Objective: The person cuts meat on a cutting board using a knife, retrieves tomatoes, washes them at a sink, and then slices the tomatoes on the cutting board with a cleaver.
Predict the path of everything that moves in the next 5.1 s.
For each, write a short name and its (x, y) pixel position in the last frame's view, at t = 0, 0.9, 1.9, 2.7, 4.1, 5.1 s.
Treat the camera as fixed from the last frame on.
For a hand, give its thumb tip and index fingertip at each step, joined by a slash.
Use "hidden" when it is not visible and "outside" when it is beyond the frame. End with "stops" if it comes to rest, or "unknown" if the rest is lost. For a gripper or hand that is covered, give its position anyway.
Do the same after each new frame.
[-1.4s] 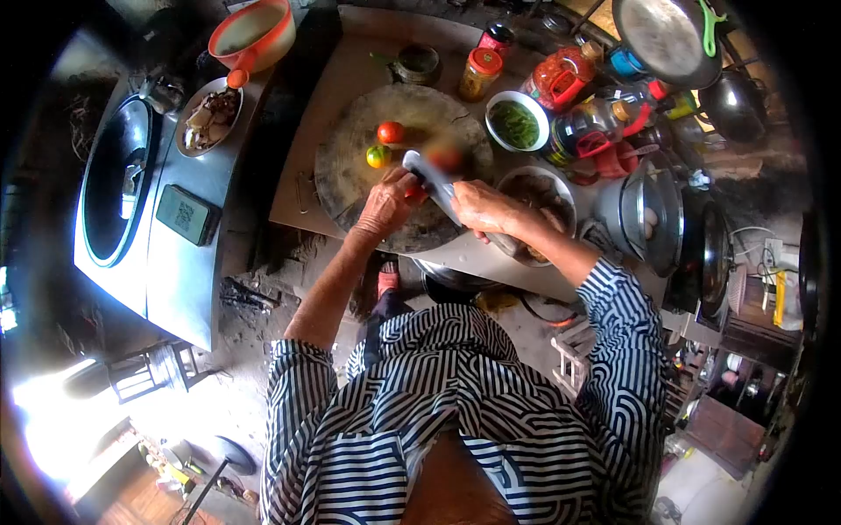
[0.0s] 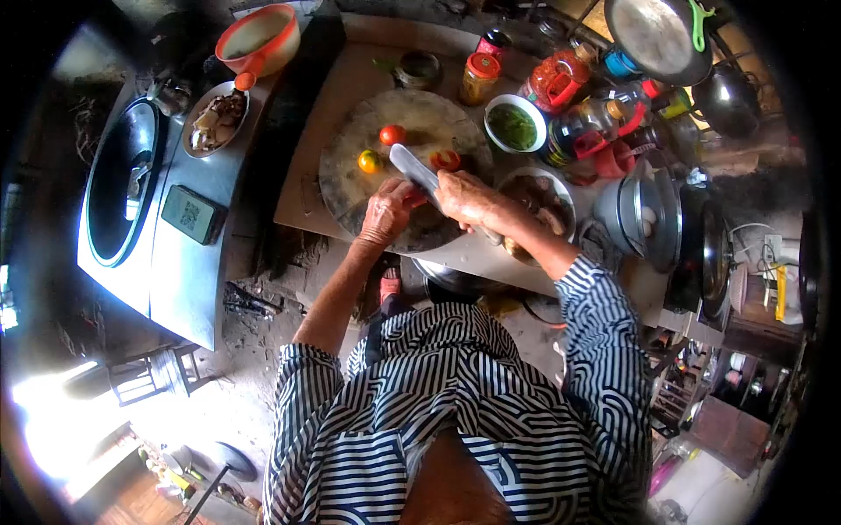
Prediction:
steel cleaver: (428, 181) (429, 190) (427, 169) (443, 211) (487, 218) (458, 204)
red tomato half: (415, 198) (412, 199) (414, 201) (405, 212) (425, 197) (426, 192)
left hand: (419, 201)/(415, 191) (412, 202)/(412, 195) (406, 210)/(420, 201) (414, 193)/(413, 207) (417, 195)/(440, 178) (426, 204)/(425, 182)
right hand: (446, 197)/(447, 205) (440, 203)/(450, 210) (433, 185)/(437, 186) (452, 222)/(459, 226) (497, 232)/(502, 234) (466, 224)/(473, 223)

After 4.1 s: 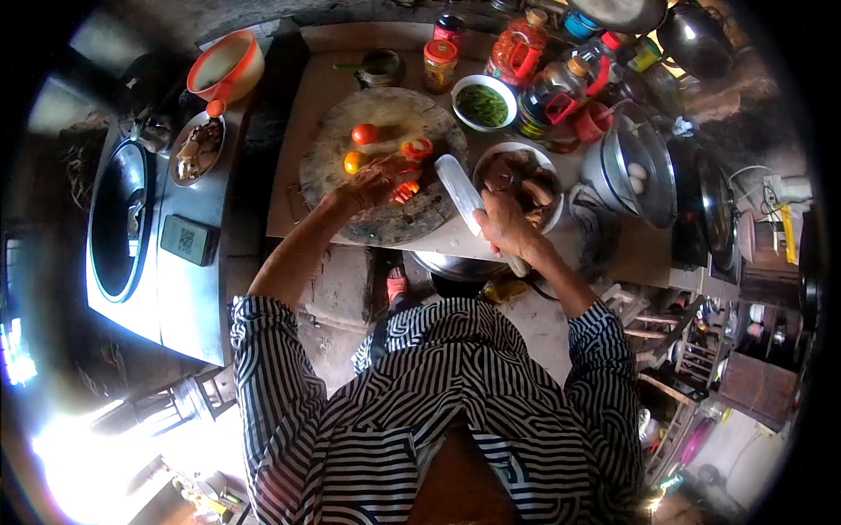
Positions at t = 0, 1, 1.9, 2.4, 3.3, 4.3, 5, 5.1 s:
steel cleaver: (467, 199) (435, 190) (423, 173) (409, 164) (417, 167) (411, 162) (401, 168) (402, 164)
left hand: (397, 189)/(416, 168) (406, 196)/(400, 174) (411, 195)/(408, 183) (411, 194)/(409, 179) (408, 198)/(406, 181) stops
right hand: (479, 211)/(484, 213) (445, 208)/(454, 207) (438, 187)/(445, 192) (421, 177)/(430, 182) (427, 183)/(436, 188) (420, 176)/(428, 179) (409, 188)/(416, 189) (411, 179)/(416, 181)

